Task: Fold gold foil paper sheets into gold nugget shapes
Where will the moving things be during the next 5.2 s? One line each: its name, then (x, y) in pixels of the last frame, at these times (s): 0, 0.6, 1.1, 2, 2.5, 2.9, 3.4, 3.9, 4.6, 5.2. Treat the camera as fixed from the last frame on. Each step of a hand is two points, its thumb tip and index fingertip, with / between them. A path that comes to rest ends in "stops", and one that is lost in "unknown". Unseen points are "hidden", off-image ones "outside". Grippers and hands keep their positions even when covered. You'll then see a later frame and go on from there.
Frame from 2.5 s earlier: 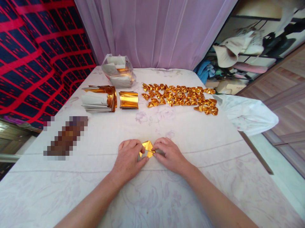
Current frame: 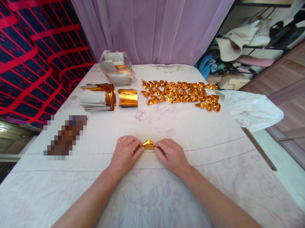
left hand: (143, 148)/(142, 148) (142, 145)/(140, 149) (141, 146)/(139, 148) (144, 147)/(146, 144) (142, 147)/(147, 142) (141, 146)/(147, 142) (141, 146)/(148, 142) (142, 146)/(148, 142) (141, 147)/(146, 145) (143, 148)/(146, 145)
right hand: (156, 148)/(154, 150) (156, 146)/(155, 149) (155, 147)/(154, 148) (154, 147)/(155, 148) (155, 148)/(150, 143) (158, 150)/(153, 145) (157, 155)/(154, 148) (159, 147)/(157, 147) (156, 142)/(152, 143) (155, 148)/(151, 142)

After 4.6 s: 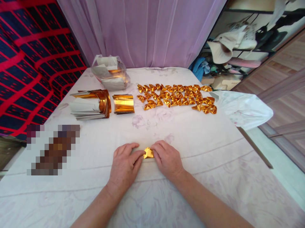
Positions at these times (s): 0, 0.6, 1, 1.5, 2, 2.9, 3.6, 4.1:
left hand: (140, 155)/(145, 153) (142, 157)/(145, 153) (142, 156)/(145, 153) (144, 154)/(145, 152) (144, 155)/(143, 154) (140, 154)/(139, 158) stops
right hand: (156, 149)/(151, 150) (155, 155)/(150, 149) (154, 156)/(151, 150) (155, 155)/(153, 153) (156, 153)/(155, 155) (155, 153)/(151, 152) (155, 154)/(155, 159) (154, 154)/(155, 161)

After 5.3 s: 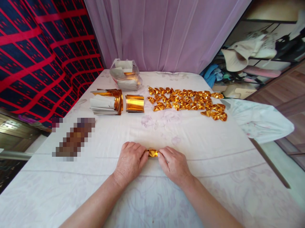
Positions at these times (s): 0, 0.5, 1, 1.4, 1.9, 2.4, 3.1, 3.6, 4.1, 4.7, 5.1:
gold foil paper nugget: (153, 153) (153, 153) (154, 153) (154, 154) (154, 154) (156, 151) (158, 147) (161, 143) (195, 110) (207, 113) (205, 113)
left hand: (147, 152)/(145, 156) (148, 153)/(146, 157) (148, 153)/(147, 154) (147, 152)/(146, 156) (147, 152)/(146, 155) (149, 152)/(147, 153) (138, 146)/(140, 144) (154, 144)/(156, 141) (148, 140)/(152, 137) stops
right hand: (160, 152)/(159, 158) (159, 154)/(159, 161) (160, 152)/(161, 160) (160, 152)/(161, 159) (160, 153)/(161, 159) (163, 152)/(164, 157) (165, 150)/(166, 157) (165, 148)/(166, 156) (195, 115)/(194, 119) (204, 119)/(203, 122) (201, 114)/(200, 117)

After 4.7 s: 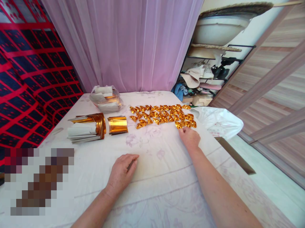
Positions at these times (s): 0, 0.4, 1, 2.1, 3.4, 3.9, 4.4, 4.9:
gold foil sheet with white back: (118, 125) (118, 125) (118, 125) (118, 125) (118, 125) (119, 125) (120, 128) (135, 130)
left hand: (135, 161)/(138, 159) (135, 162)/(138, 159) (135, 162)/(139, 160) (135, 162)/(139, 160) (113, 148)/(118, 147) (111, 147)/(117, 145) (112, 147)/(117, 145) (115, 151)/(116, 145)
right hand: (181, 130)/(181, 132) (178, 125)/(178, 128) (179, 131)/(179, 134) (180, 128)/(180, 130) (128, 134)/(125, 129) (126, 134)/(126, 135) (131, 137)/(129, 139) (143, 131)/(141, 130)

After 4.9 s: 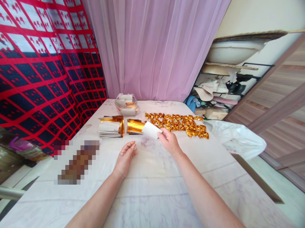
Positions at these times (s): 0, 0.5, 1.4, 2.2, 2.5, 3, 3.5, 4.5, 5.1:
gold foil sheet with white back: (152, 131) (152, 153) (149, 152) (154, 164) (155, 164) (156, 168) (155, 175) (155, 169) (157, 171)
left hand: (135, 146)/(134, 143) (149, 161)/(142, 144) (141, 157)/(141, 151) (149, 173)/(146, 182) (154, 178)/(155, 176) (156, 179)/(154, 187) (150, 172)/(149, 173) (150, 165)/(149, 157) (156, 167)/(151, 168)
right hand: (158, 133)/(156, 133) (161, 144)/(163, 147) (157, 165)/(148, 157) (160, 175)/(159, 179) (161, 175)/(160, 179) (164, 174)/(162, 182) (159, 167)/(158, 170) (161, 162)/(160, 164) (163, 165)/(161, 165)

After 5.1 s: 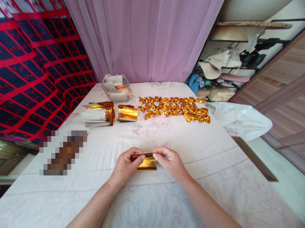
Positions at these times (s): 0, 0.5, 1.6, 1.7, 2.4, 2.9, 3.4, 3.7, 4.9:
left hand: (145, 156)/(142, 157) (141, 153)/(138, 156) (138, 154)/(138, 155) (137, 154)/(138, 149) (138, 154)/(142, 154) (137, 157)/(142, 153) (138, 157)/(142, 153) (138, 157)/(142, 154) (137, 156)/(138, 154)

